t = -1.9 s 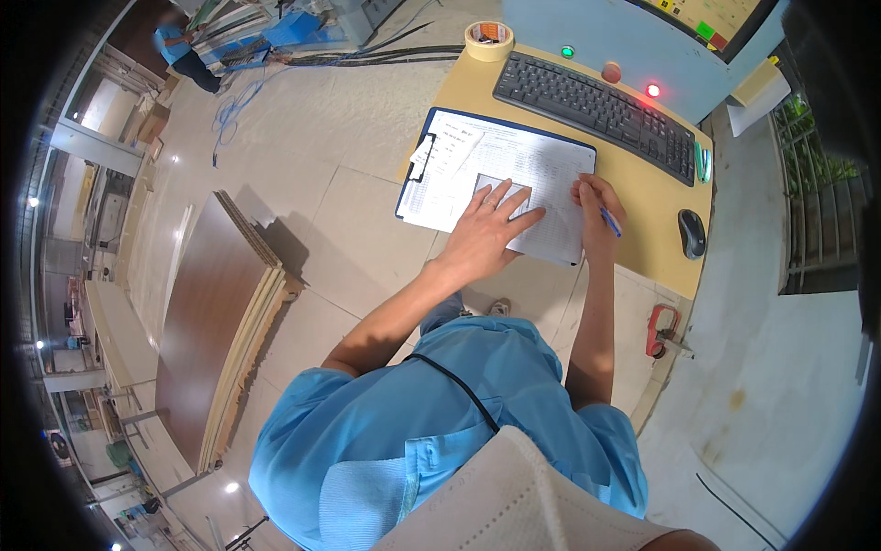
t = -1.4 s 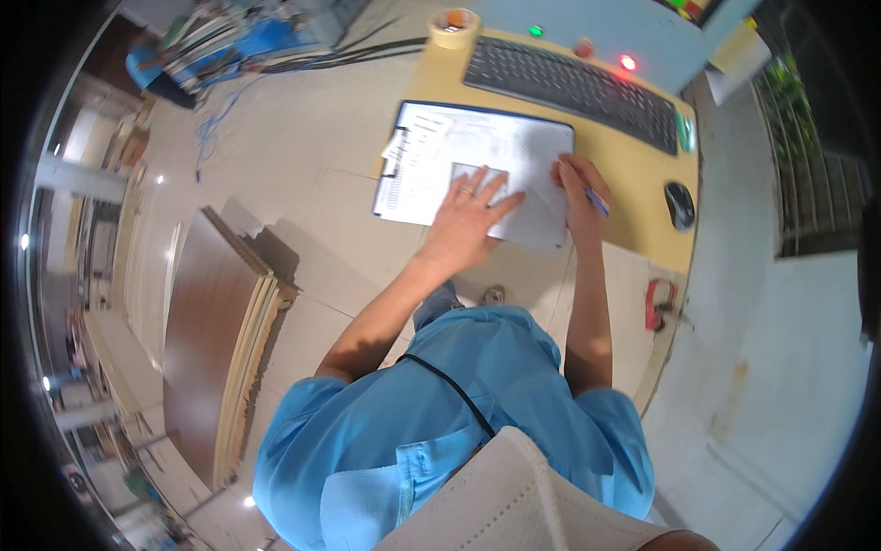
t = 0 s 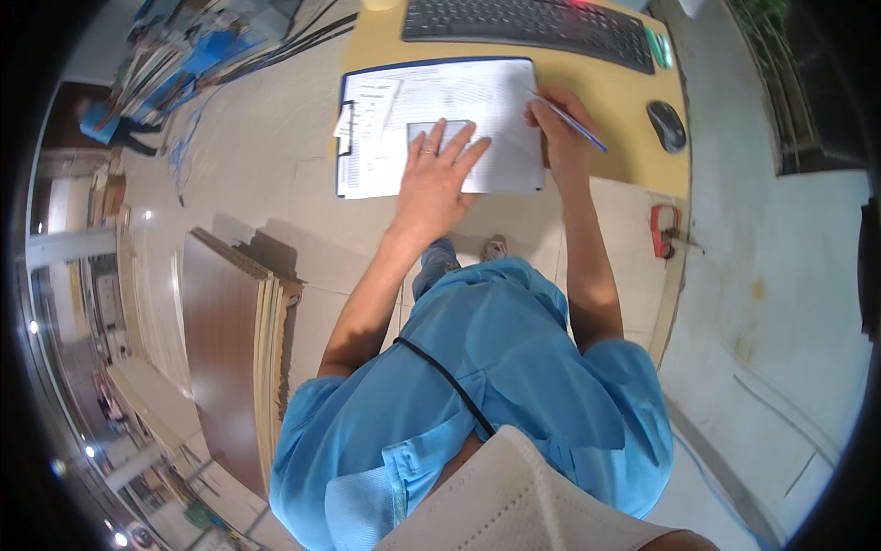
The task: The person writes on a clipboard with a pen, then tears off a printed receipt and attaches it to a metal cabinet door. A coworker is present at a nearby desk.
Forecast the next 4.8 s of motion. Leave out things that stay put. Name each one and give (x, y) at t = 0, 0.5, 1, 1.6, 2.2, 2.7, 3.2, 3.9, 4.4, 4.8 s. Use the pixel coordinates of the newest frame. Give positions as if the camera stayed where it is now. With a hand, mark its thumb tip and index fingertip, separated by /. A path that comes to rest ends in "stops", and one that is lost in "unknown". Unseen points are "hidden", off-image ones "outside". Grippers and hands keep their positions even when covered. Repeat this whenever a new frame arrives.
blue clipboard with papers: (439, 128) (439, 128) (439, 128) (439, 128) (449, 150) (448, 137) (443, 133) (435, 138) stops
blue ballpoint pen: (569, 121) (604, 170) (596, 169) (594, 164) (587, 151) (589, 128) (580, 137) (535, 153) stops
left hand: (478, 197)/(494, 147) (484, 242)/(498, 191) (484, 242)/(498, 195) (364, 181)/(332, 165) (445, 207)/(461, 203) (450, 172)/(452, 160) (448, 169)/(446, 156) (447, 170)/(450, 165) stops
right hand: (544, 111)/(545, 99) (562, 146)/(560, 140) (557, 149)/(555, 143) (557, 148)/(559, 142) (544, 131)/(545, 130) (550, 112)/(546, 108) (538, 129)/(539, 122) (494, 155)/(499, 149) stops

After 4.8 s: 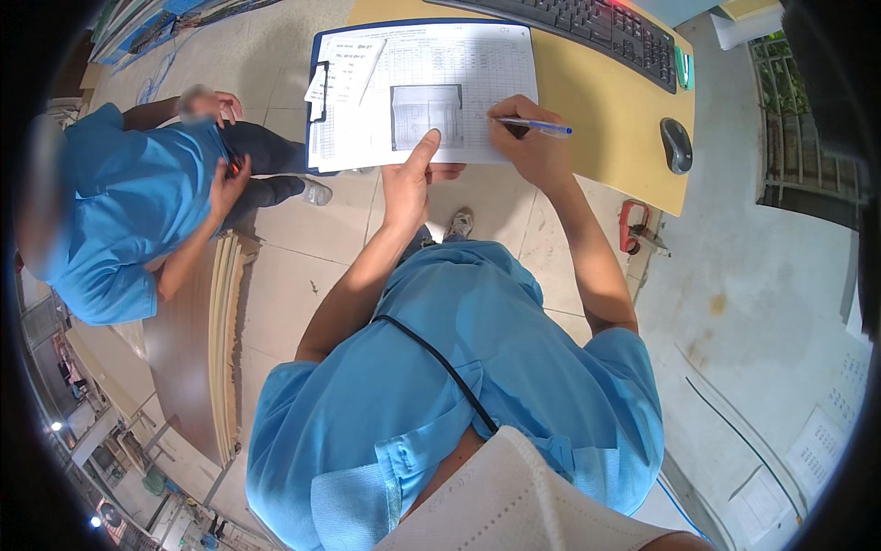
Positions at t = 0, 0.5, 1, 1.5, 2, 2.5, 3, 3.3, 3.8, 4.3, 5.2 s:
blue clipboard with papers: (421, 94) (422, 94) (392, 71) (470, 109) (629, 269) (731, 283) (679, 343) (722, 287) (716, 283) (717, 282) (718, 293)
blue ballpoint pen: (531, 125) (536, 123) (554, 177) (569, 230) (667, 322) (732, 359) (662, 413) (711, 352) (707, 346) (709, 346) (707, 357)
left hand: (436, 133)/(438, 125) (437, 134)/(440, 127) (436, 133)/(437, 128) (574, 194)/(574, 177) (622, 294)/(619, 275) (722, 308)/(724, 298) (661, 369)/(667, 359) (713, 311)/(715, 301) (708, 308)/(706, 296) (710, 307)/(708, 295) (708, 319)/(707, 308)
right hand: (493, 123)/(492, 115) (498, 125)/(499, 114) (512, 119)/(514, 108) (534, 212)/(531, 192) (664, 307)/(673, 302) (742, 340)/(745, 338) (671, 398)/(675, 395) (713, 332)/(717, 331) (709, 327)/(712, 327) (711, 327)/(714, 327) (709, 339)/(711, 340)

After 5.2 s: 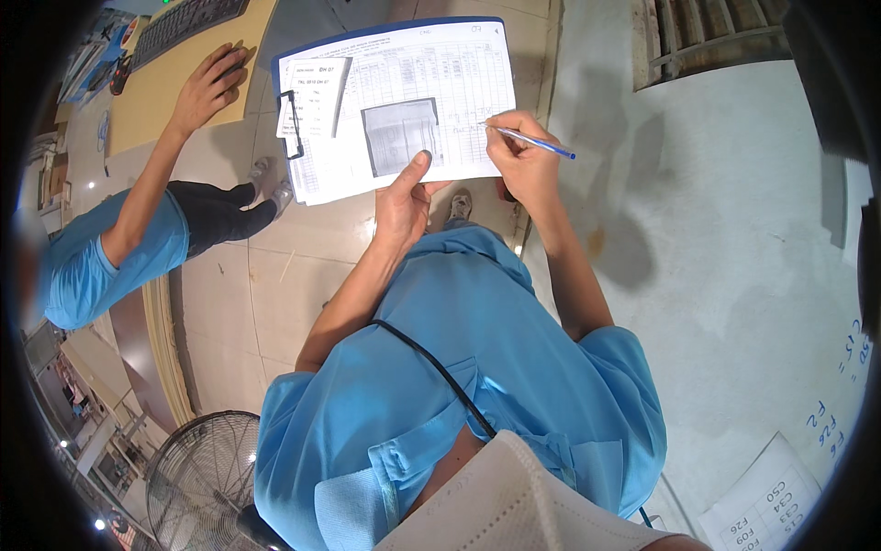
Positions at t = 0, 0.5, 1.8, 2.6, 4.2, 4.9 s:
blue clipboard with papers: (396, 110) (408, 103) (432, 110) (353, 148) (218, 250) (218, 248)
blue ballpoint pen: (531, 141) (548, 145) (559, 138) (534, 70) (363, 177) (362, 201)
left hand: (424, 153)/(423, 133) (432, 142)/(428, 123) (459, 147)/(451, 126) (399, 184)/(384, 168) (219, 262)/(224, 260) (219, 258)/(224, 256)
right hand: (490, 133)/(492, 129) (505, 131)/(509, 124) (525, 128)/(527, 123) (508, 37)/(489, 36) (352, 186)/(360, 181) (358, 210)/(370, 213)

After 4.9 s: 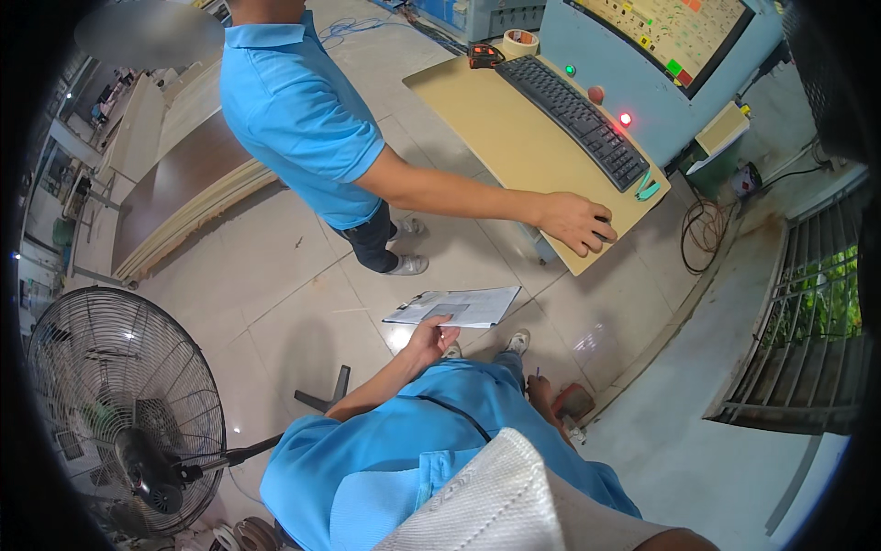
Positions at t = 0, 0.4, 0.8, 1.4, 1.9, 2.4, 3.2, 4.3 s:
blue clipboard with papers: (454, 307) (453, 306) (456, 306) (479, 274) (454, 248) (453, 190) (509, 136) (515, 134)
blue ballpoint pen: (537, 373) (543, 365) (539, 370) (571, 323) (581, 313) (551, 326) (560, 324) (553, 384)
left hand: (449, 315)/(449, 317) (447, 315)/(448, 318) (451, 316)/(452, 318) (483, 300)/(483, 286) (454, 278)/(449, 255) (421, 201)/(424, 182) (508, 140)/(495, 131) (425, 352)/(422, 353)
right hand: (531, 376)/(531, 383) (536, 366)/(534, 372) (533, 373)/(531, 379) (568, 321)/(572, 318) (574, 310)/(572, 309) (543, 325)/(545, 327) (554, 324)/(551, 328) (542, 386)/(540, 394)

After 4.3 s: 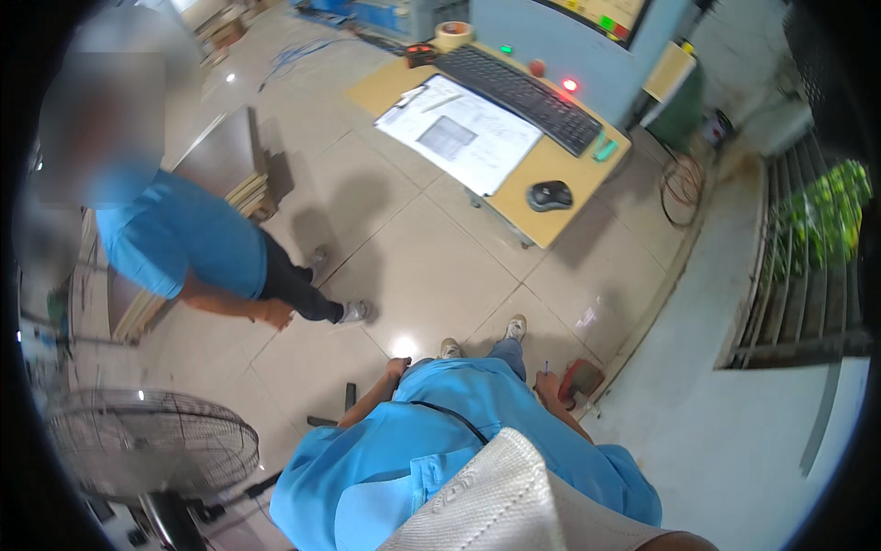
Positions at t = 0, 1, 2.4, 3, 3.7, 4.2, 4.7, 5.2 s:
blue ballpoint pen: (546, 368) (529, 369) (554, 344) (636, 310) (654, 280) (659, 286) (655, 302) (600, 297)
left hand: (412, 359)/(411, 361) (408, 349)/(410, 355) (439, 336)/(439, 342) (537, 309)/(536, 315) (616, 308)/(611, 312) (619, 306)/(615, 309) (588, 326)/(581, 327) (482, 357)/(480, 358)
right hand: (535, 372)/(535, 380) (521, 374)/(525, 383) (550, 345)/(550, 351) (635, 311)/(632, 320) (652, 282)/(650, 287) (657, 290)/(655, 296) (651, 309)/(651, 313) (593, 302)/(594, 309)

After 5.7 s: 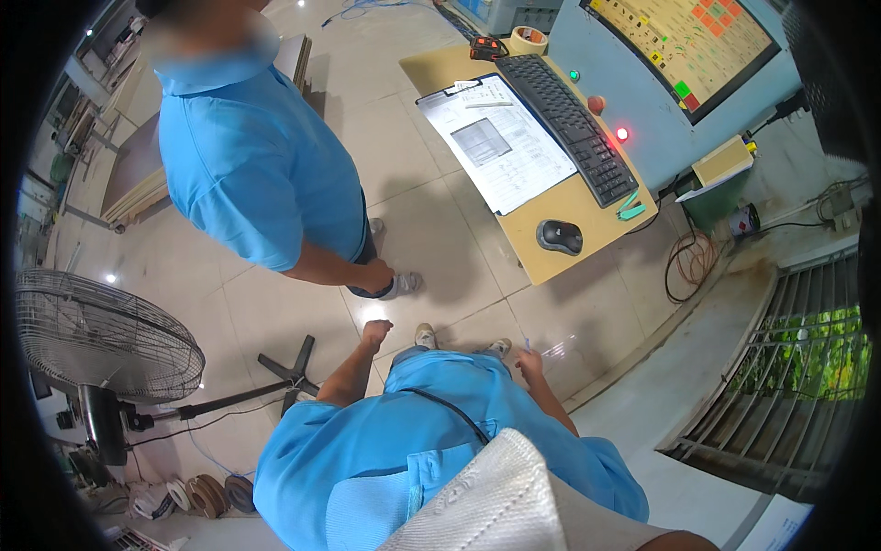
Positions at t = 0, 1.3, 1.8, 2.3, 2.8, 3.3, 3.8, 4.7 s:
blue ballpoint pen: (527, 346) (513, 352) (559, 346) (520, 362) (554, 335) (566, 318) (650, 267) (600, 152)
left hand: (393, 322)/(392, 326) (395, 324)/(394, 330) (400, 325)/(398, 330) (400, 320)/(401, 325) (397, 319)/(397, 323) (386, 308)/(386, 312) (389, 305)/(389, 308) (540, 236)/(542, 229)
right hand: (517, 350)/(516, 355) (508, 344)/(500, 355) (551, 336)/(544, 348) (514, 354)/(509, 359) (550, 321)/(553, 326) (577, 310)/(563, 314) (643, 254)/(655, 252) (603, 141)/(592, 139)

